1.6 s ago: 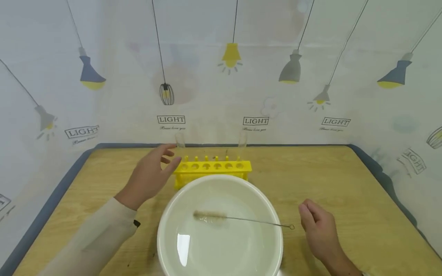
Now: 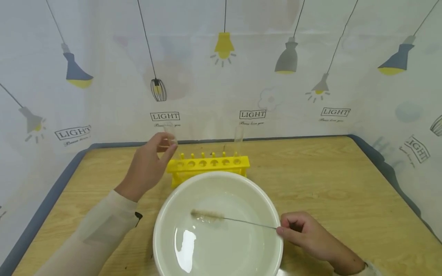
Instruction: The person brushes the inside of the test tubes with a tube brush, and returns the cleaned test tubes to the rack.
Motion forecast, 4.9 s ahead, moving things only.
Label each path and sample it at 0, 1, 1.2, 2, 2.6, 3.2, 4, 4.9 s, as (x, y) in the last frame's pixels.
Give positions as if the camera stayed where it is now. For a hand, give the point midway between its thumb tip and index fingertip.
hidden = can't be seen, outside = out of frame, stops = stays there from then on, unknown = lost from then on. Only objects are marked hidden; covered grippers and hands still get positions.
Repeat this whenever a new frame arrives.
clear glass test tube: (172, 142) (162, 167) (169, 177) (170, 186) (169, 185) (169, 196) (166, 205) (165, 205)
wire-handled tube brush: (240, 221) (241, 210) (240, 209) (238, 208) (238, 210) (247, 206) (263, 194) (263, 188)
left hand: (180, 144) (177, 164) (178, 174) (183, 183) (183, 182) (192, 191) (193, 198) (193, 197)
right hand: (282, 229) (278, 210) (276, 210) (276, 211) (277, 212) (287, 203) (311, 188) (315, 187)

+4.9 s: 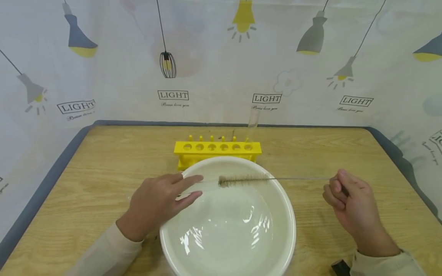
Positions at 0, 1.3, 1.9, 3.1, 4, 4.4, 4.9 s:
wire-handled tube brush: (278, 179) (268, 184) (259, 188) (253, 188) (251, 194) (248, 192) (241, 191)
right hand: (335, 181) (319, 184) (309, 185) (302, 191) (300, 195) (298, 195) (290, 196)

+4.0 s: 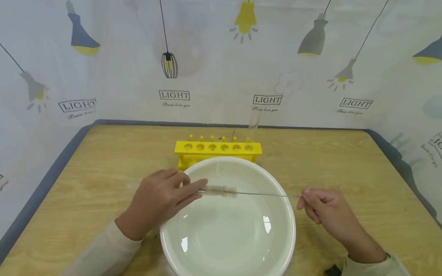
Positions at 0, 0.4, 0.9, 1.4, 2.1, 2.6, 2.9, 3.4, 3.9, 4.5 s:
wire-handled tube brush: (251, 194) (248, 192) (241, 191) (239, 192) (235, 194) (228, 195) (226, 195) (221, 196) (214, 194) (209, 191)
right hand: (300, 196) (298, 196) (290, 197) (291, 199) (286, 200) (283, 204) (281, 205) (274, 206) (268, 204) (264, 205)

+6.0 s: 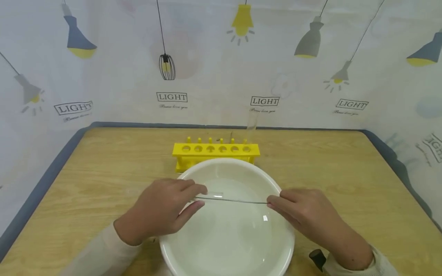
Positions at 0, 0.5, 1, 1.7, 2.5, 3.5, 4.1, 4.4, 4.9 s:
clear glass test tube: (175, 195) (175, 199) (181, 205) (185, 204) (189, 202) (190, 197) (188, 194) (184, 196) (183, 197)
wire-handled tube brush: (214, 199) (208, 204) (203, 210) (202, 211) (207, 207) (210, 202) (220, 200) stops
left hand: (206, 195) (206, 202) (211, 208) (218, 208) (217, 204) (216, 197) (214, 193) (208, 195) (207, 199)
right hand: (266, 203) (264, 206) (260, 213) (256, 222) (263, 217) (274, 216) (280, 212) (274, 210) (270, 207)

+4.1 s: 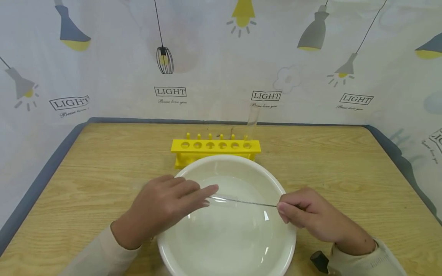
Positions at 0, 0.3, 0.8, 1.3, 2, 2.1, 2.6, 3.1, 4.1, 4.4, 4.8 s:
clear glass test tube: (186, 193) (183, 195) (182, 196) (183, 199) (180, 202) (180, 202) (177, 203) (175, 200) (174, 189) (174, 186) (178, 189)
wire-handled tube brush: (220, 199) (217, 198) (216, 199) (220, 204) (224, 205) (226, 205) (232, 206) (243, 206) (248, 199) (244, 194) (234, 194)
left hand: (213, 192) (207, 194) (206, 197) (207, 201) (204, 202) (203, 202) (201, 204) (196, 202) (200, 192) (200, 188) (203, 188)
right hand: (282, 211) (275, 209) (271, 206) (275, 209) (279, 207) (280, 206) (286, 206) (294, 207) (305, 214) (301, 208) (294, 208)

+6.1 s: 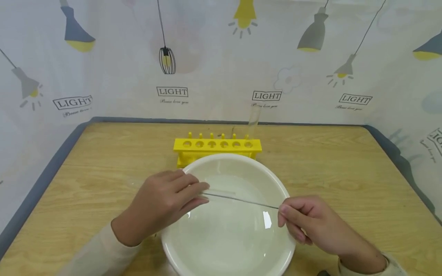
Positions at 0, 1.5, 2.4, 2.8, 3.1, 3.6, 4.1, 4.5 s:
clear glass test tube: (182, 189) (190, 201) (190, 205) stops
wire-handled tube brush: (224, 197) (209, 207) (207, 209) (205, 207) (209, 208) (215, 209) (221, 208) (226, 210)
left hand: (209, 191) (217, 204) (214, 209) (211, 207) stops
right hand: (280, 214) (265, 228) (264, 220) (263, 216) (265, 213) (272, 212) (276, 210) (282, 210)

